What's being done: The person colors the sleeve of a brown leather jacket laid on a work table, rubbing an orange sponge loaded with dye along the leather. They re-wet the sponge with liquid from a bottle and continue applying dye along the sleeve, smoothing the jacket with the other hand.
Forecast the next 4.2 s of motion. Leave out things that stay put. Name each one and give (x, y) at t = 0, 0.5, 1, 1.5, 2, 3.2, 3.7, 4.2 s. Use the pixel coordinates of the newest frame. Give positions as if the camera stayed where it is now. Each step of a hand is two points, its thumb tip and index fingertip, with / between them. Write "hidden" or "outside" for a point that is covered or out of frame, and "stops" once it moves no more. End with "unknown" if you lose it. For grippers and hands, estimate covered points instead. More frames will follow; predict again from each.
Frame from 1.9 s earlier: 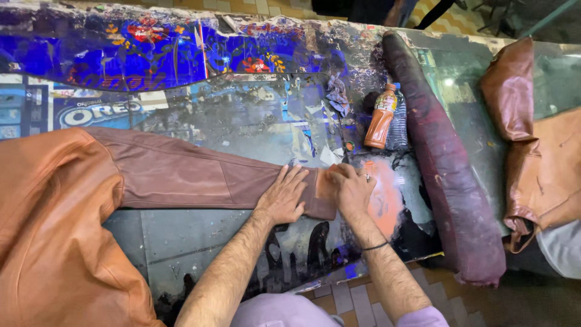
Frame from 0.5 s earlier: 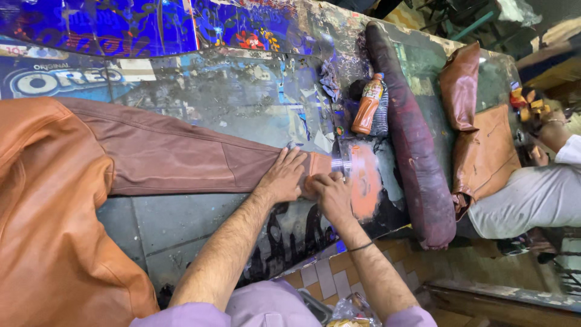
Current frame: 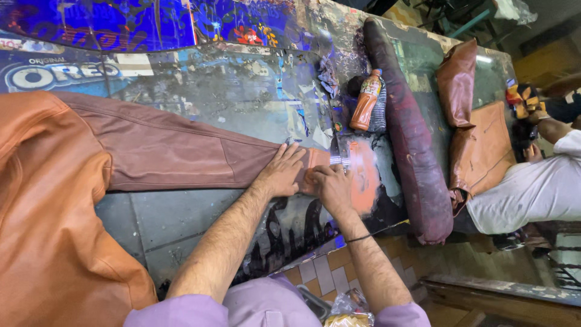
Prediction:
orange sponge: (310, 176) (321, 192) (316, 192) (328, 196) (330, 180) (342, 165) (339, 175) (339, 191)
left hand: (299, 188)/(302, 164) (302, 189)/(305, 166) (306, 196)/(305, 172) (306, 196)/(308, 172) (308, 195)/(312, 172) (314, 190)/(320, 167) stops
right hand: (313, 187)/(309, 181) (327, 202)/(324, 195) (326, 201)/(318, 196) (329, 206)/(324, 198) (331, 185)/(330, 181) (342, 168)/(338, 164) (339, 190)/(338, 183) (347, 200)/(340, 196)

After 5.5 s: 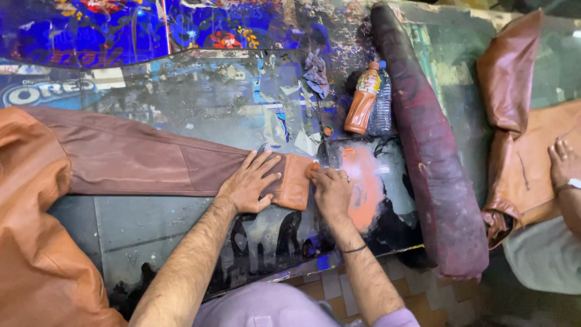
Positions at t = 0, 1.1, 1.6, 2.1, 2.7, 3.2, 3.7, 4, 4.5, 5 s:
orange sponge: (312, 170) (271, 197) (277, 168) (281, 156) (274, 187) (290, 198) (274, 185) (286, 163) (305, 160) (356, 200)
left hand: (271, 200)/(278, 176) (256, 197)/(261, 174) (257, 197)/(263, 171) (257, 196)/(261, 169) (255, 196)/(260, 170) (253, 196)/(258, 172) (252, 195)/(258, 170) (252, 195)/(258, 170) (252, 192)/(258, 169) (244, 201)/(250, 184)
right hand: (316, 181)/(312, 176) (274, 205)/(269, 194) (279, 182)/(271, 177) (285, 165)/(276, 160) (284, 191)/(274, 190) (303, 205)/(290, 201) (282, 190)/(279, 185) (289, 170)/(286, 166) (306, 166)/(306, 158) (354, 208)/(360, 198)

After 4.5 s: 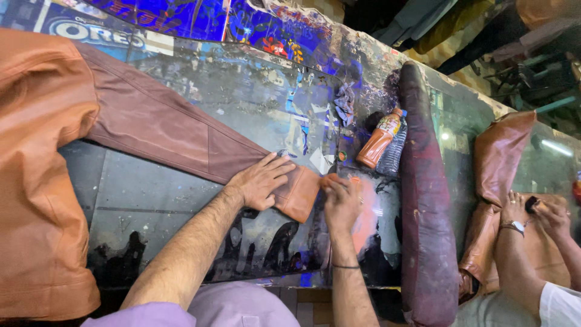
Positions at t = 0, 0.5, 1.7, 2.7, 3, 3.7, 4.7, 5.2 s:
orange sponge: (327, 183) (360, 234) (356, 212) (302, 273) (337, 253) stops
brown leather jacket: (74, 141) (74, 141) (74, 141) (74, 141) (74, 141) (74, 141) (96, 122) (80, 119)
left hand: (272, 199)/(283, 178) (264, 205)/(275, 191) (253, 191)/(260, 172) (215, 187)/(235, 166) (205, 198)/(229, 166) (189, 185)/(214, 162) (188, 210)/(211, 193) (232, 198)/(246, 190)
right hand: (329, 188)/(331, 181) (358, 241)/(366, 233) (357, 214)/(359, 207) (307, 284)/(318, 272) (335, 249)/(354, 251) (305, 228)/(319, 226) (316, 263)/(335, 255) (291, 295)/(298, 280)

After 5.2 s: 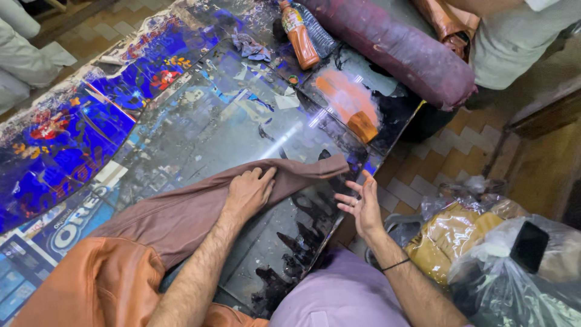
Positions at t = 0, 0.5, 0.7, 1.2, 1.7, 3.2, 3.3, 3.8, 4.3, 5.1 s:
brown leather jacket: (150, 254) (145, 264) (145, 264) (132, 267) (129, 267) (194, 207) (194, 208) (179, 217) (154, 244) (144, 253)
left hand: (273, 184)/(273, 169) (285, 186)/(283, 163) (290, 190)/(287, 168) (296, 188)/(300, 166) (296, 163)/(300, 146) (300, 148)/(299, 144) (300, 153)/(300, 147) (296, 146)/(288, 147) (295, 137)/(285, 136) (297, 151)/(291, 129)
right hand: (372, 181)/(365, 172) (307, 204)/(316, 171) (305, 203)/(308, 173) (311, 143)/(306, 123) (307, 161)/(308, 152) (281, 225)/(284, 192) (281, 225)/(284, 191) (283, 224)/(285, 191) (287, 211)/(291, 185) (289, 198)/(287, 165)

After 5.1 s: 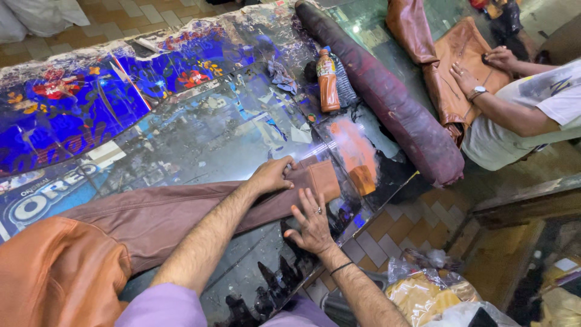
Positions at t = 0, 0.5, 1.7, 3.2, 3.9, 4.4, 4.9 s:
orange sponge: (362, 180) (362, 180) (362, 180) (350, 138) (371, 181) (324, 186) (306, 194)
left hand: (298, 188)/(298, 165) (291, 190)/(286, 175) (283, 177)/(284, 155) (290, 213)/(275, 177) (292, 212)/(277, 175) (292, 211)/(280, 175) (282, 227)/(275, 179)
right hand: (279, 233)/(289, 201) (275, 246)/(279, 214) (277, 242)/(283, 214) (349, 138)/(350, 128) (372, 180)/(377, 171) (322, 203)/(318, 192) (308, 199)/(301, 192)

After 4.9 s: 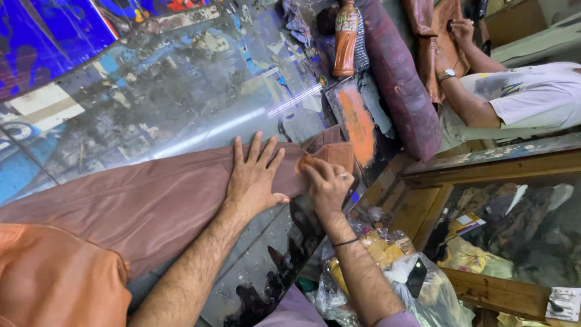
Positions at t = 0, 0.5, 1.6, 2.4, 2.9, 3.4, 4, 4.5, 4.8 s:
orange sponge: (306, 165) (315, 164) (315, 177) (320, 175) (298, 168) (306, 184) (321, 169) (293, 168) (295, 162)
right hand: (313, 173)/(306, 165) (326, 173)/(316, 165) (318, 186)/(312, 178) (322, 182)/(315, 176) (305, 180)/(299, 172) (319, 192)/(312, 185) (319, 179)/(318, 172) (293, 176)/(294, 167) (295, 171)/(294, 164)

